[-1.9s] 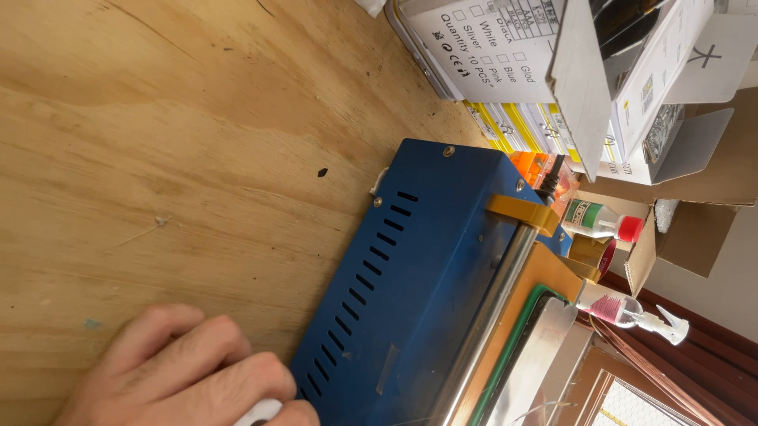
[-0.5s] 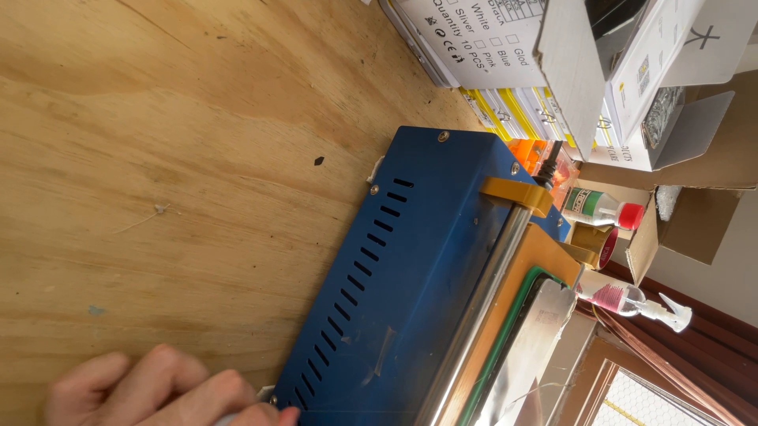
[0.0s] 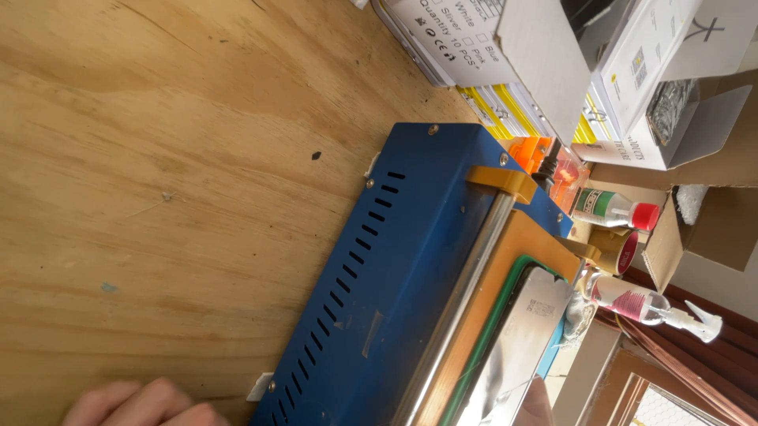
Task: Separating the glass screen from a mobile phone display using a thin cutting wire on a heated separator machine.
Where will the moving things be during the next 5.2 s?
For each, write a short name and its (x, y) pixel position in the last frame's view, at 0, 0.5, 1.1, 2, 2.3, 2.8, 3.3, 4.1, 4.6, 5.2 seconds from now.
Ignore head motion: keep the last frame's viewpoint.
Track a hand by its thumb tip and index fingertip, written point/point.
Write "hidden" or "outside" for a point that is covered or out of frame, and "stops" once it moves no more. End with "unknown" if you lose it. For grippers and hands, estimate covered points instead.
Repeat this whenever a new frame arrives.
thin metal cutting wire: hidden (438, 356) (488, 381) hidden hidden (443, 401) hidden hidden hidden (501, 389)

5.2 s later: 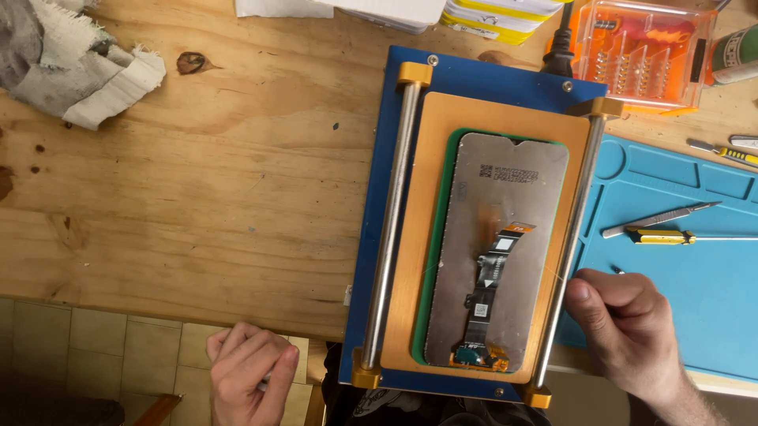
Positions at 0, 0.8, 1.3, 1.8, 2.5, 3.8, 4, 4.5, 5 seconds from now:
small white wire spool: (263, 383) (310, 315) (259, 379) (284, 339) hidden hidden hidden hidden (263, 379)
thin metal cutting wire: (560, 278) (328, 261) (555, 290) (549, 313) (559, 300) (562, 303) (449, 276) (568, 290) (565, 286)
left hand: (294, 347)/(293, 375) (351, 281)/(339, 309) (291, 342)/(289, 373) (311, 301)/(311, 330) (339, 299)/(335, 312) (350, 295)/(331, 309) (351, 297)/(332, 310) (302, 376)/(300, 362) (298, 365)/(272, 341)
right hand: (573, 287)/(612, 326) (541, 361)/(559, 397) (571, 305)/(599, 343) (562, 331)/(584, 369) (573, 345)/(588, 385) (568, 369)/(548, 370) (567, 361)/(546, 362) (586, 312)/(565, 318) (581, 304)/(558, 304)

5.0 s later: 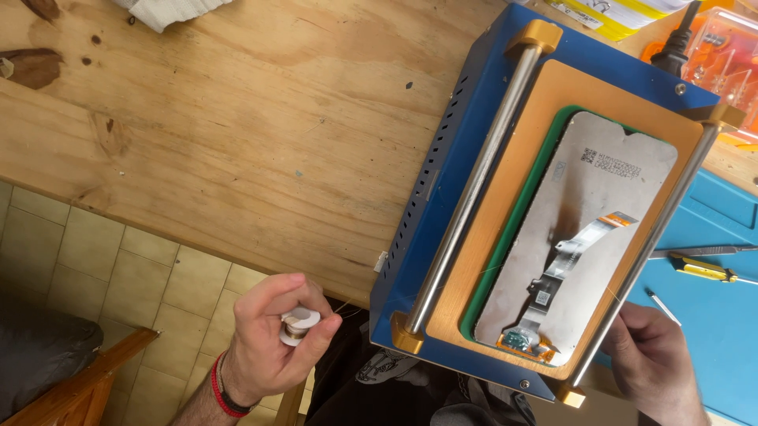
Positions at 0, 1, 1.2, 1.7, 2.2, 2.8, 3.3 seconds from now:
small white wire spool: (298, 324) hidden hidden (357, 314) hidden hidden hidden
thin metal cutting wire: (615, 296) (608, 290) (602, 295) hidden hidden hidden (369, 264)
left hand: (333, 318)/(314, 288) (313, 333)/(308, 355) (321, 342)/(319, 355) (375, 315)/(364, 304) (358, 293)/(337, 300) (301, 343)/(296, 361) (378, 303)/(352, 307)
right hand: (607, 319)/(579, 315) (628, 307)/(635, 340) (618, 315)/(621, 347) (554, 380)/(567, 420) (565, 360)/(583, 399) (601, 332)/(619, 370) (535, 390)/outside

